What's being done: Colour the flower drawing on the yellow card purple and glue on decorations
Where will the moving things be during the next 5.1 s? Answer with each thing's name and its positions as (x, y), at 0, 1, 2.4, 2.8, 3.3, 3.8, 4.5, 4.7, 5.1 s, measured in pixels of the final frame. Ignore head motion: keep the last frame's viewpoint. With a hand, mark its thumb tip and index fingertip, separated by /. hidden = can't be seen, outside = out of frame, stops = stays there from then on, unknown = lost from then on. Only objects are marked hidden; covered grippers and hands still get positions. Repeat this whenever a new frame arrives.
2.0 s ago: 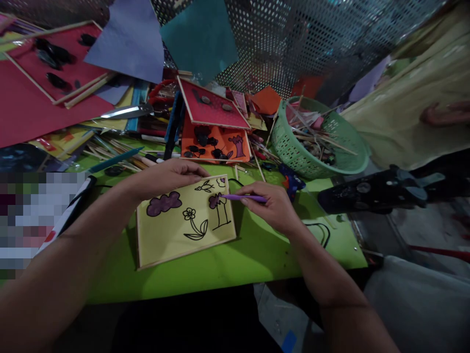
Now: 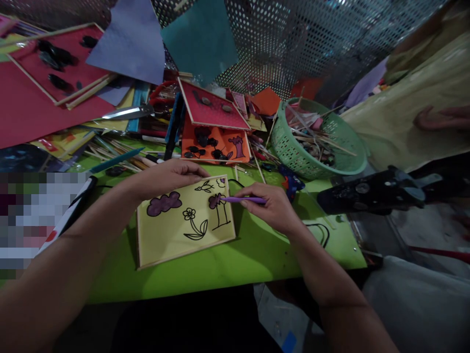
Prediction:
purple marker pen: (245, 199) (245, 200) (246, 202) (247, 202) (257, 197) (252, 202) stops
right hand: (242, 201)/(234, 199) (243, 201)/(235, 201) (246, 203)/(237, 204) (247, 204)/(237, 202) (256, 204)/(260, 194) (244, 199)/(248, 200) (239, 203)/(244, 205) stops

